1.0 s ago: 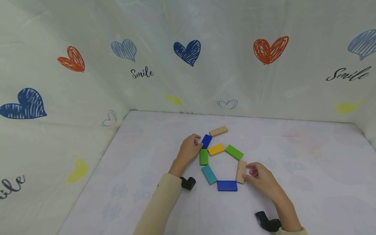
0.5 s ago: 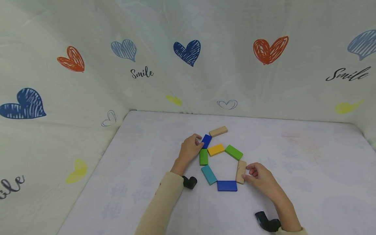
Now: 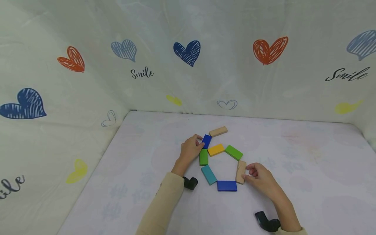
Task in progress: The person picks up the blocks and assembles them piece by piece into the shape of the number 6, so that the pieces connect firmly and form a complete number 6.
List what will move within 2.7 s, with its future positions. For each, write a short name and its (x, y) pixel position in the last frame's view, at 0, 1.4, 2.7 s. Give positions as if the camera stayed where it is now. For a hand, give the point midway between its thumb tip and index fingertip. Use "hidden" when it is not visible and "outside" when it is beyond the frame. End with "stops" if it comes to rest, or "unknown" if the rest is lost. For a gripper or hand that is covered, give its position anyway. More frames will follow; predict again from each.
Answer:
left hand: (201, 142) (210, 133) (210, 134)

